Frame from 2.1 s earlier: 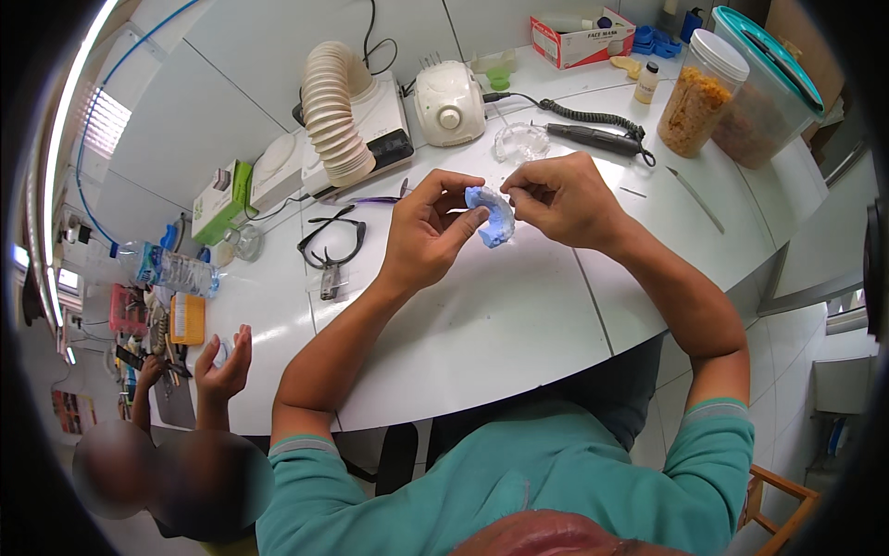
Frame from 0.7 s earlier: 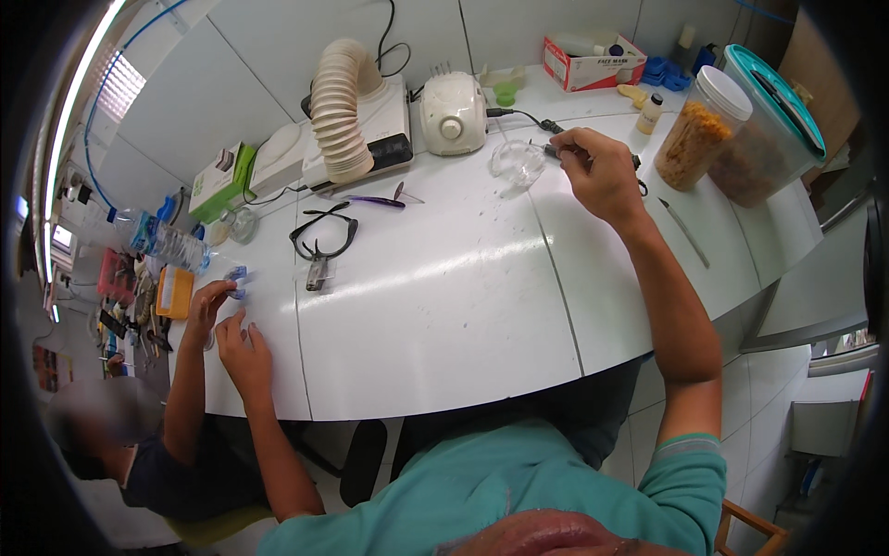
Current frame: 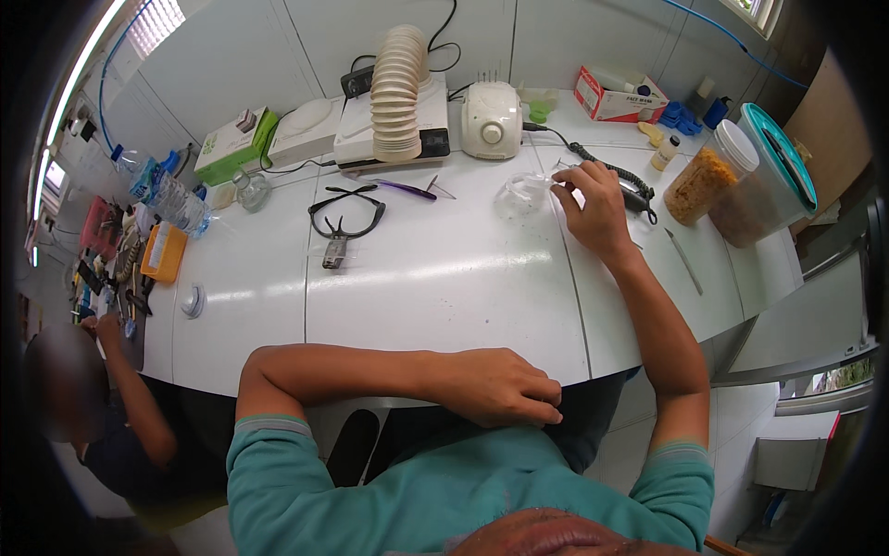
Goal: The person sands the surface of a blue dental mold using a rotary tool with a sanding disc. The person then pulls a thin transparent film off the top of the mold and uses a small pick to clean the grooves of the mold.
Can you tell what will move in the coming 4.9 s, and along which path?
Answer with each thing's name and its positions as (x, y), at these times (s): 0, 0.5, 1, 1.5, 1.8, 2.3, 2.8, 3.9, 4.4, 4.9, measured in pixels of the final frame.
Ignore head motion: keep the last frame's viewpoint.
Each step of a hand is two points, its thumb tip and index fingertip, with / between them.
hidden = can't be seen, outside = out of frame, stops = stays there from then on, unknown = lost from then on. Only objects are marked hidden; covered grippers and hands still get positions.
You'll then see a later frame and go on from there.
blue dental mold covered with clear film: (192, 300) (192, 300) (192, 300) (199, 290) (200, 294) (210, 252) (529, 203) (521, 212) (514, 195) (518, 193)
clear plastic film piece: (525, 197) hidden hidden hidden (587, 149) stops
left hand: (530, 412)/(556, 412) (523, 426)/(551, 428) (459, 386)/(488, 374) (191, 297)/(179, 292) (201, 299)/(195, 298) (216, 267)/(212, 253) (513, 221)/(517, 203) (506, 225)/(514, 196) (507, 221)/(502, 200) (512, 226)/(503, 201)
right hand: (558, 192)/(560, 184) (592, 147)/(596, 144) (616, 167)/(615, 158) (631, 180)/(630, 169) (616, 184)/(617, 176) (616, 178)/(616, 166) (553, 222)/(539, 179) (539, 224)/(541, 207) (620, 160)/(613, 148) (598, 171)/(589, 164)

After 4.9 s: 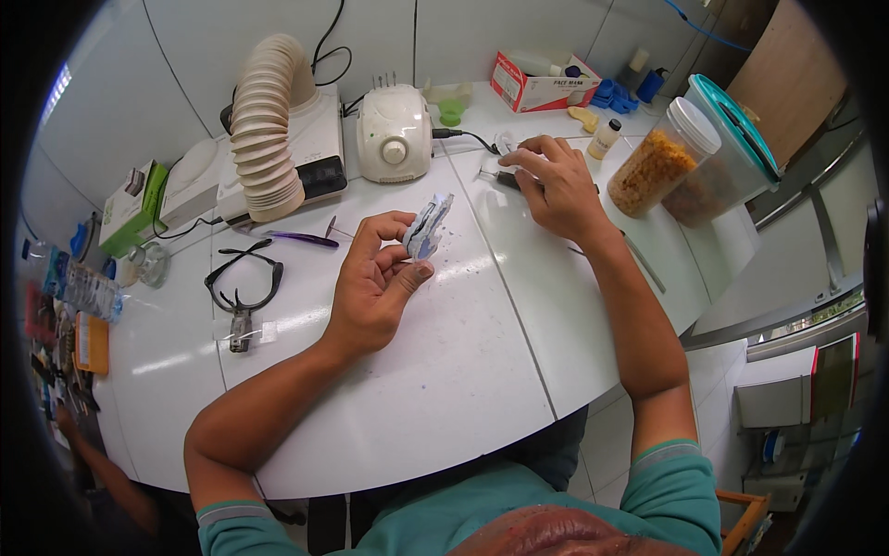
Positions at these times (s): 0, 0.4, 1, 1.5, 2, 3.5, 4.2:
blue dental mold covered with clear film: (428, 228) (412, 220) (412, 226) (419, 226) (402, 229) (405, 238) (375, 227)
clear plastic film piece: (507, 143) (508, 147) (544, 122) stops
small thin metal pick: (575, 250) (575, 250) (575, 250) (575, 250) (575, 250) (645, 231) (641, 249)
left hand: (429, 266)/(413, 236) (425, 257)/(407, 228) (417, 252)/(402, 222) (411, 250)/(398, 223) (416, 249)/(398, 225) (417, 245)/(402, 214) (411, 235)/(398, 210)
right hand: (525, 173)/(514, 166) (530, 159)/(523, 153) (549, 138)/(553, 128) (679, 208)/(682, 200) (647, 260)/(649, 254) (656, 237)/(656, 238) (490, 249)/(487, 241)

